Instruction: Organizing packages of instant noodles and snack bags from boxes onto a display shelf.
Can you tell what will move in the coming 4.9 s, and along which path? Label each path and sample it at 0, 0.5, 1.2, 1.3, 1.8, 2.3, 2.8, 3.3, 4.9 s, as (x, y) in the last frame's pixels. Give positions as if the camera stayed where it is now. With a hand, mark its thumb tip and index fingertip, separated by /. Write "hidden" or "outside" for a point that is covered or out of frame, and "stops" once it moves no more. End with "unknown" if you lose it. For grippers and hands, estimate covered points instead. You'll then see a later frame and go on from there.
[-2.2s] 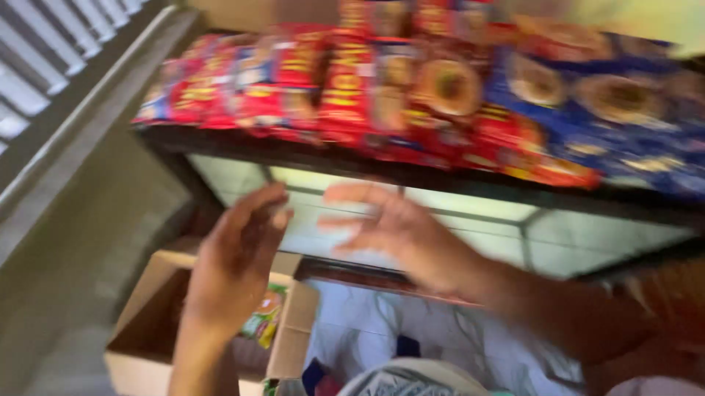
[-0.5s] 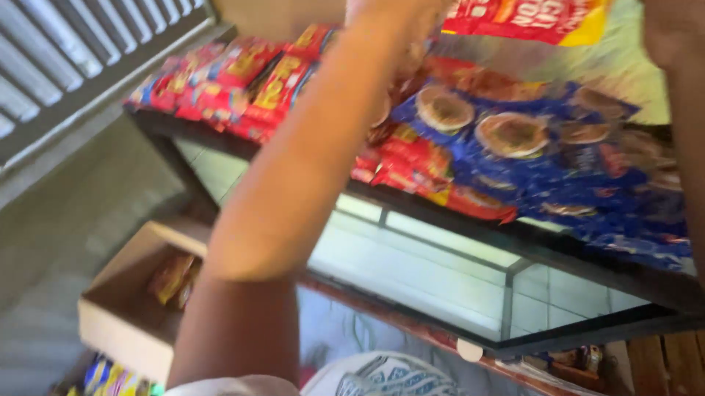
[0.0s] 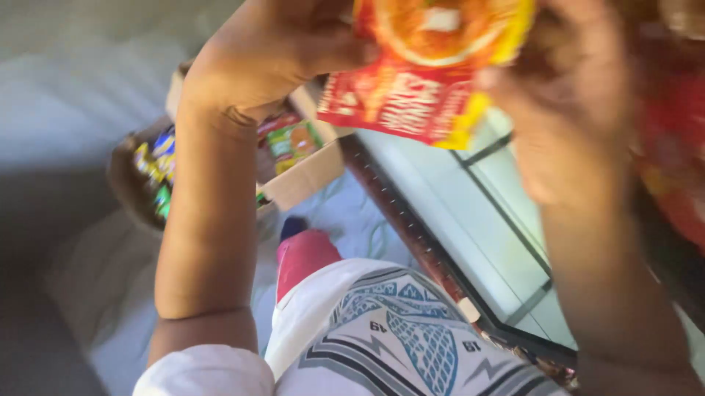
red Pancit Canton noodle pack: (419, 61) (276, 127) (277, 112) (278, 114) (285, 111) (276, 120) stops
left hand: (369, 57)/(378, 30) (267, 121)/(274, 102) (274, 107)/(274, 93) (275, 119)/(274, 96) (284, 123)/(277, 96) (274, 108)/(272, 91) (461, 17)/outside outside outside
right hand: (484, 79)/outside (300, 132)/(304, 120) (289, 143)/(303, 131) (286, 154)/(302, 133) (285, 159)/(297, 131) (292, 127)/(310, 99) (487, 115)/(488, 78) outside outside

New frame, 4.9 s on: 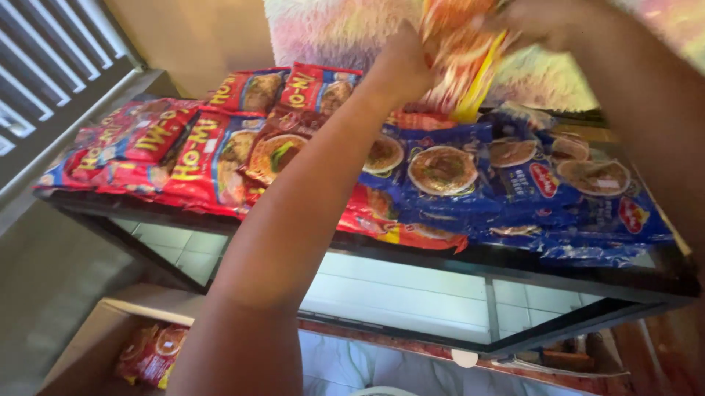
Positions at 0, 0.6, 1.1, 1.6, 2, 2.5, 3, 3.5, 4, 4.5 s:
red Pancit Canton noodle pack: (463, 55) (298, 160) (88, 318) (153, 346) (150, 346) (137, 340) stops
maroon noodle pack with bowl picture: (278, 152) (278, 152) (278, 152) (278, 152) (278, 152) (278, 152) (278, 152) (278, 152) (278, 152) (310, 144)
red Ho-Mi noodle pack: (218, 157) (218, 157) (218, 157) (218, 157) (218, 157) (218, 157) (218, 157) (218, 157) (218, 157) (236, 154)
left hand: (442, 69)/(419, 38) (264, 170)/(251, 146) (33, 351)/(38, 341) (141, 367)/(139, 367) (146, 366)/(144, 372) (146, 359)/(156, 361) (176, 364)/(160, 376) (98, 319)/(113, 303) (181, 232)/(195, 203) (219, 174)/(225, 175)

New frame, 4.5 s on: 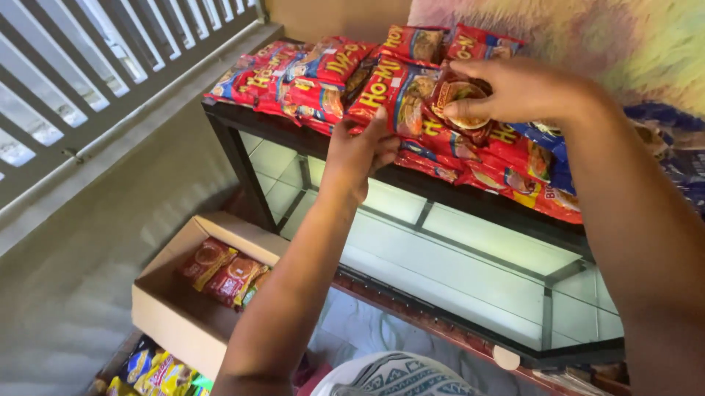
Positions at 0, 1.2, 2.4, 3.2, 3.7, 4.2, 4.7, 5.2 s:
open cardboard box with flaps: (215, 295) (215, 295) (215, 295) (215, 295) (215, 295) (211, 280) (200, 279) (196, 285)
maroon noodle pack with bowl picture: (463, 101) (212, 197) (152, 281) (177, 293) (157, 288) stops
red Ho-Mi noodle pack: (397, 97) (200, 224) (186, 308) hidden hidden hidden hidden hidden
left hand: (382, 111)/(372, 117) (174, 220)/(172, 214) (187, 291)/(178, 288) (192, 294)/(173, 289) (178, 291)/(154, 281) (173, 315)/(150, 299) (168, 311)/(147, 299) (176, 275)/(157, 266)
right hand: (451, 118)/(453, 62) (224, 201)/(212, 177) (173, 293)/(157, 294) (212, 273)/(192, 265) (213, 260)/(194, 253) (233, 248)/(214, 236) (229, 245)/(215, 241) (213, 239)/(203, 224)

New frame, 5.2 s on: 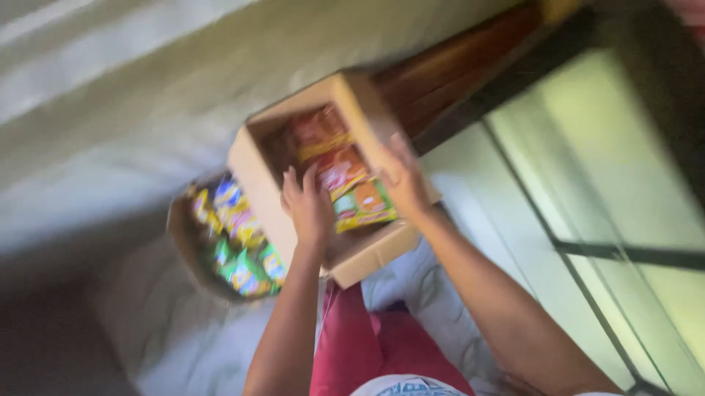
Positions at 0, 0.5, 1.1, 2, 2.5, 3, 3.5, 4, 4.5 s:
red Ho-Mi noodle pack: hidden hidden outside (310, 199) (311, 194) (301, 197) stops
red Ho-Mi noodle pack: hidden outside hidden hidden hidden hidden outside outside (371, 219)
left hand: (323, 185)/(310, 164) outside outside (314, 226)/(316, 227) (321, 204)/(310, 205) (384, 166)/(390, 150) outside outside/(688, 189) (365, 225)/(356, 209)
right hand: (383, 168)/(383, 144) outside outside (320, 200)/(314, 192) (324, 208)/(311, 190) (406, 183)/(402, 158) outside outside (379, 227)/(381, 216)

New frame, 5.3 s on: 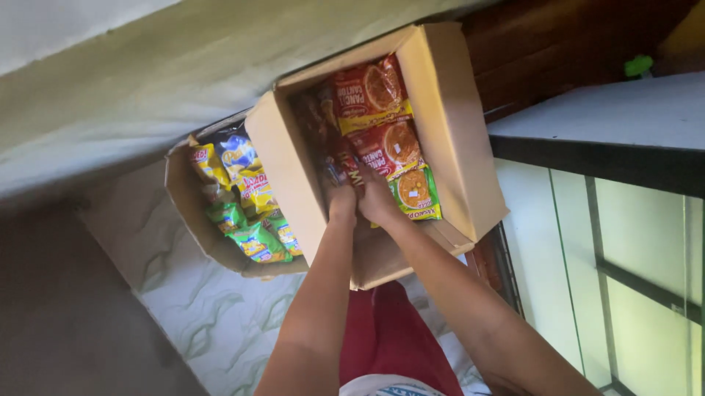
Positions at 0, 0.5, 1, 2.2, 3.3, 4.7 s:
red Ho-Mi noodle pack: hidden hidden hidden outside (352, 208) hidden
left hand: (344, 171)/(326, 163) (347, 176)/(339, 165) (443, 234)/(448, 212) outside (356, 212)/(350, 210) (451, 229)/(445, 207)
right hand: (354, 181)/(356, 161) (364, 187)/(353, 164) (465, 247)/(469, 219) outside (360, 219)/(361, 214) (480, 274)/(489, 251)

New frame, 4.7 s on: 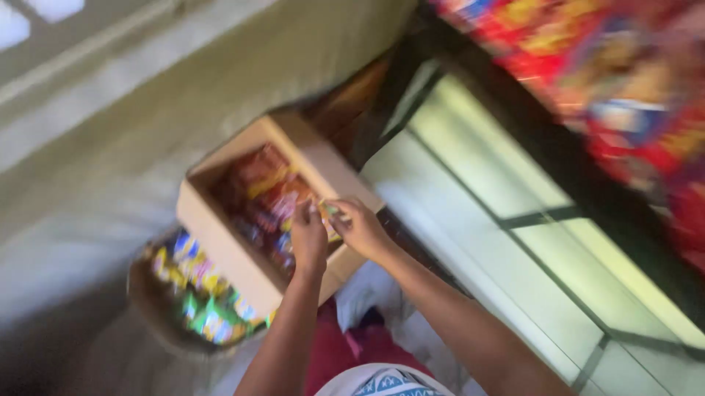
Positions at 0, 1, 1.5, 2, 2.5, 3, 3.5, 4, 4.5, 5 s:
red Ho-Mi noodle pack: hidden hidden (287, 270) (284, 263) (283, 259) hidden hidden hidden (298, 287) hidden
red Ho-Mi noodle pack: hidden (416, 74) (295, 179) (301, 227) (298, 228) (282, 241) (281, 240) (291, 251) (314, 277) hidden
left hand: (313, 209)/(309, 201) (382, 64)/(358, 46) (282, 206)/(280, 194) (289, 236)/(284, 226) (285, 253)/(281, 250) (283, 247)/(260, 238) (277, 248)/(261, 231) (284, 245)/(271, 221) (377, 194)/(374, 168) outside
right hand: (333, 221)/(328, 204) (424, 117)/(435, 76) (305, 195)/(308, 176) (307, 238)/(311, 218) (305, 239)/(307, 222) (290, 261)/(293, 242) (291, 255)/(289, 242) (299, 242)/(300, 224) (396, 193)/(395, 172) outside

